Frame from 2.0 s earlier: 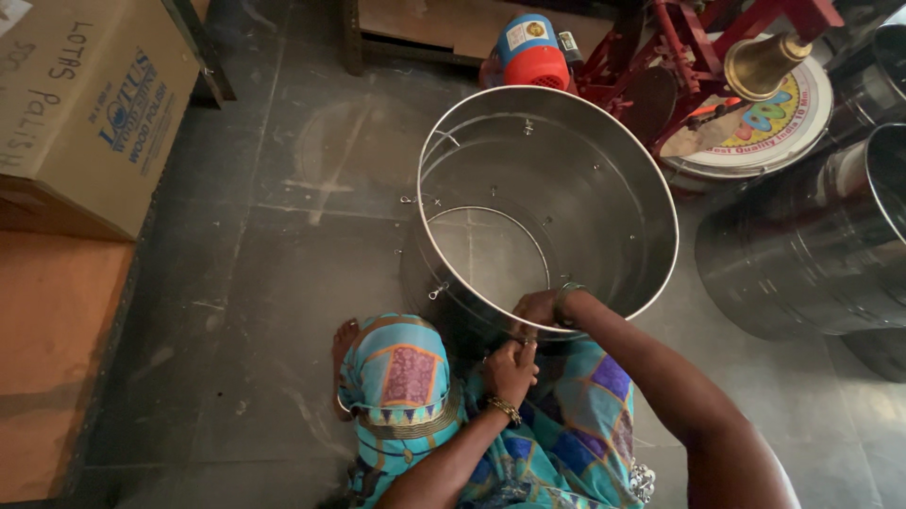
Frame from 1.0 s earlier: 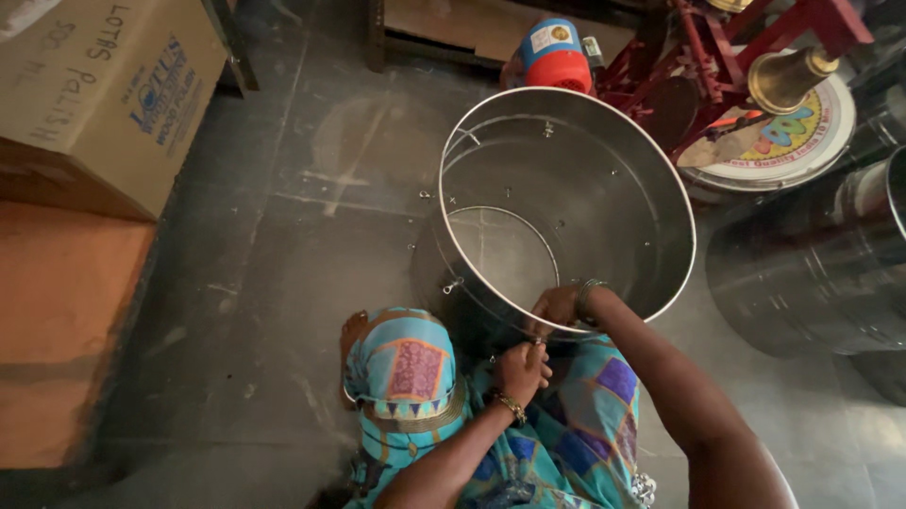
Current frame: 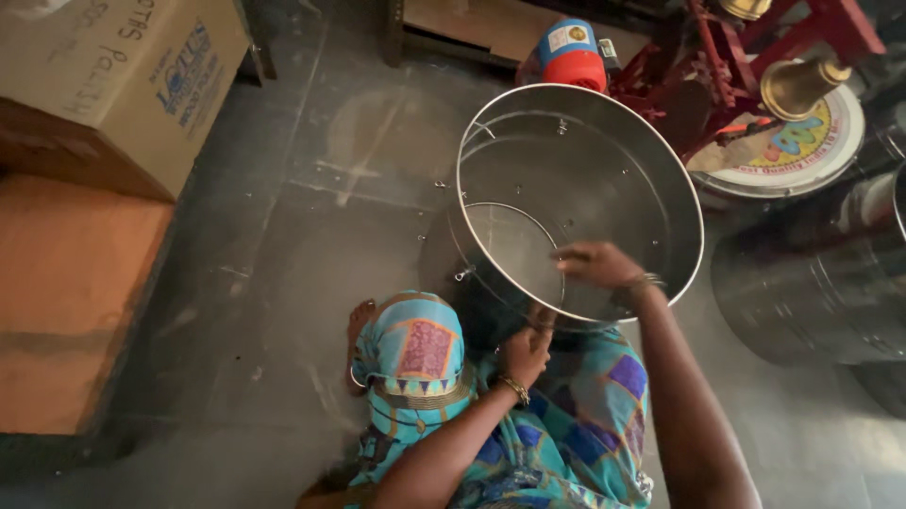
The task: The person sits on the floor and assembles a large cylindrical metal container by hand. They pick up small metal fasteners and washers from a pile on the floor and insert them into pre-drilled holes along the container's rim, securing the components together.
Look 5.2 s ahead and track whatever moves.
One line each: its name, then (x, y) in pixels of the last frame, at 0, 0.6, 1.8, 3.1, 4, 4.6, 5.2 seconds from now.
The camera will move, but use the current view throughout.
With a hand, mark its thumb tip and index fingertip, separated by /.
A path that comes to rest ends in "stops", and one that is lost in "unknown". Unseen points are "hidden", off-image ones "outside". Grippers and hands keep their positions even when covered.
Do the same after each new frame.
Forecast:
large steel cylindrical drum: (568, 215) (569, 211) (558, 213) (566, 214) (560, 218) (542, 203) (591, 242)
left hand: (550, 331)/(545, 347) (529, 315)/(508, 311) (474, 289)/(450, 290) (469, 296)/(464, 286) (452, 305)/(458, 301) (491, 307)/(475, 301) (586, 300)/(560, 258)
right hand: (563, 268)/(559, 258) (618, 326)/(642, 309) (516, 307)/(539, 307) (535, 311)/(555, 318) (659, 459)/(644, 464) (590, 506)/outside (544, 501)/(543, 501)

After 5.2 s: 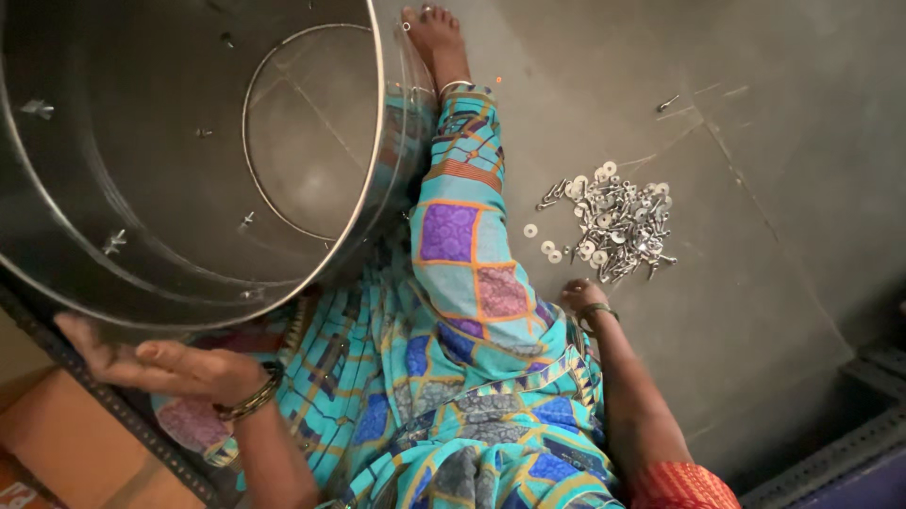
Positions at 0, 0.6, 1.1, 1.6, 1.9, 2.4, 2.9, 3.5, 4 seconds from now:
large steel cylindrical drum: (212, 148) (220, 114) (228, 107) (214, 105) (219, 100) (215, 103) (208, 100) (177, 102) (197, 93)
left hand: (143, 350)/(84, 324) (200, 289)/(204, 255) (202, 289)/(210, 259) (194, 290)/(205, 259) (199, 287)/(207, 256) (199, 284)/(209, 257) (194, 288)/(206, 259) (197, 289)/(212, 261) (198, 294)/(214, 267)
right hand: (554, 288)/(559, 282) (543, 253)/(558, 246) (544, 249)/(550, 245) (561, 252)/(573, 259) (572, 249)/(577, 248) (559, 239)/(570, 244) (538, 199)/(556, 217) (556, 215)/(553, 221) (550, 219)/(553, 213)

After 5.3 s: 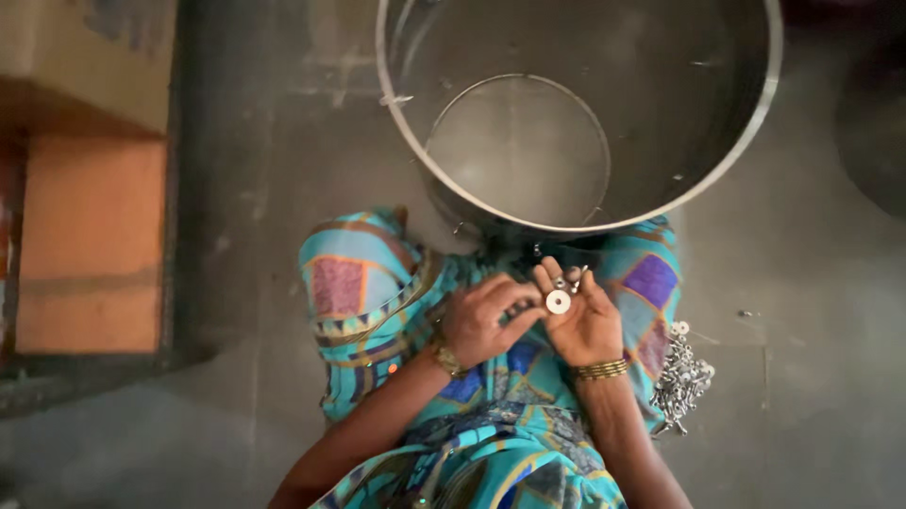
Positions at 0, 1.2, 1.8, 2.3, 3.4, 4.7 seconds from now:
small steel bolt: (578, 280) (523, 275) (525, 260) (513, 241) (522, 201) (516, 193)
flat round metal washer: (558, 301) (510, 248) (506, 241) (501, 235) (525, 196) hidden
left hand: (535, 312)/(529, 296) (501, 248)/(501, 245) (500, 250)/(507, 235) (495, 242)/(499, 218) (513, 206)/(508, 205) (510, 200)/(508, 197)
right hand: (593, 270)/(575, 275) (533, 284)/(522, 278) (534, 265)/(526, 253) (531, 241)/(522, 238) (529, 210)/(527, 207) (571, 113)/(565, 105)

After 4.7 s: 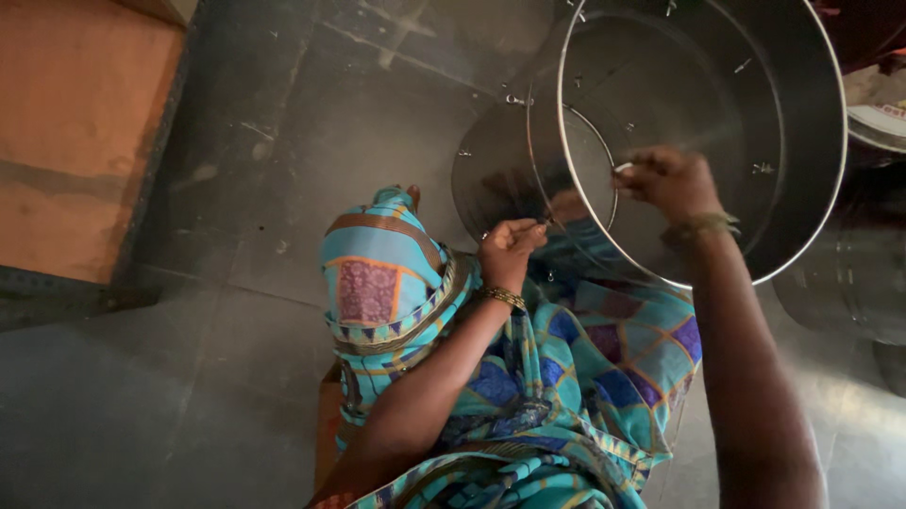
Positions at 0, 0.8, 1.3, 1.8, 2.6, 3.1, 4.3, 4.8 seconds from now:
left hand: (539, 230)/(535, 225) (550, 229)/(549, 234) (550, 235)/(548, 231) (549, 228)/(547, 243) stops
right hand: (631, 170)/(626, 160) (573, 211)/(573, 201) (568, 217)/(564, 209) (565, 221)/(559, 210) (561, 226)/(557, 218) (563, 225)/(559, 221) (580, 179)/(575, 194) (566, 198)/(560, 194)

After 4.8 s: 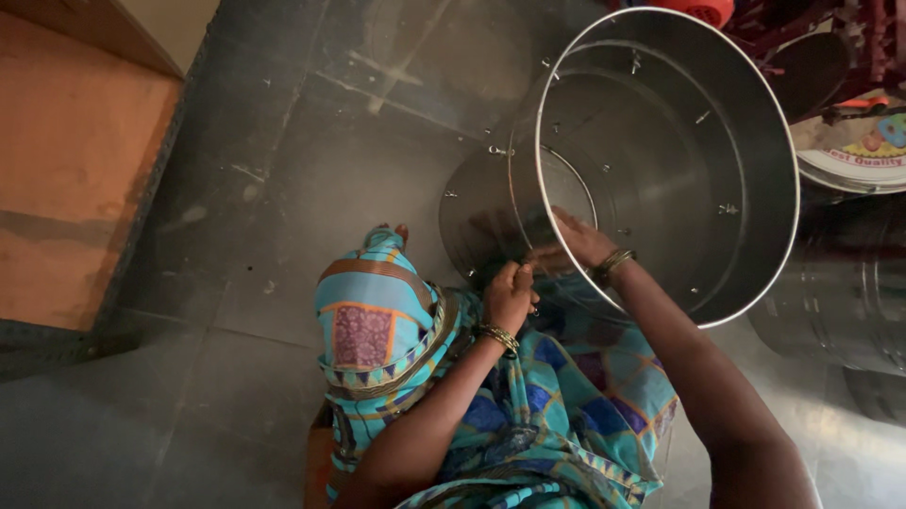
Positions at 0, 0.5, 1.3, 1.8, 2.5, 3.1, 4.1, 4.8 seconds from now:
right hand: (545, 233)/(540, 229) (536, 264)/(537, 238) (543, 260)/(537, 253) (540, 262)/(536, 253) (539, 262)/(532, 259) (536, 258)/(533, 253) (533, 261)/(529, 253) (532, 267)/(522, 263)

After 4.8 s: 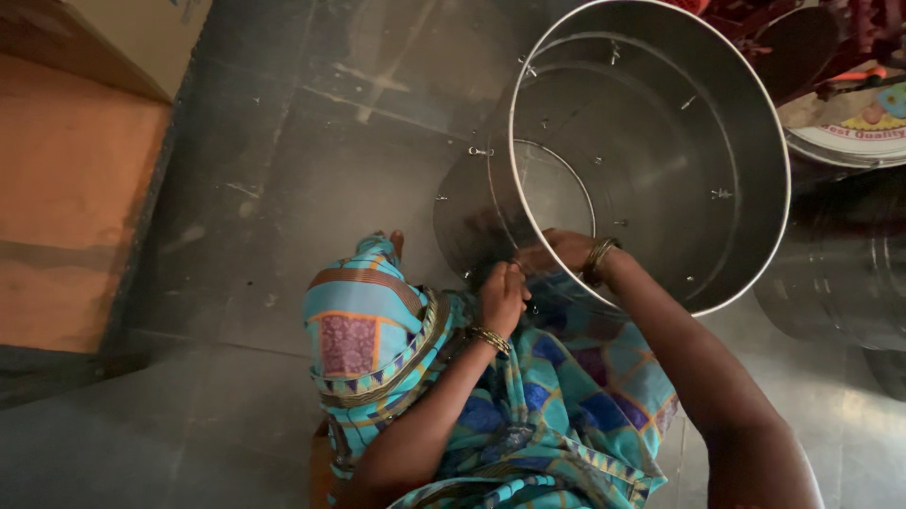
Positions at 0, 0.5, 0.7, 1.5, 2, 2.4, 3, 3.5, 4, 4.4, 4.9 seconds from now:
large steel cylindrical drum: (620, 167) (620, 167) (620, 167) (601, 162) (607, 162) (577, 158) (595, 178) (584, 183) (584, 188) (582, 182) (569, 179)
left hand: (515, 266)/(523, 280) (512, 264)/(518, 278) (509, 261)/(518, 275) (505, 260)/(481, 245) (505, 266)/(477, 241) (510, 307)/(503, 288) (527, 328)/(537, 310) (507, 310)/(517, 309) (521, 307)/(521, 301) (526, 304)/(523, 298) (503, 299)/(502, 299)
right hand: (528, 266)/(519, 262) (524, 264)/(523, 254) (584, 208)/(569, 196) (614, 307)/(651, 307) (562, 292)/(581, 287) (700, 370)/(709, 360) (620, 459)/(621, 460) (595, 419)/(600, 416) (605, 407)/(613, 401) (616, 411)/(618, 417) (598, 396)/(603, 404)

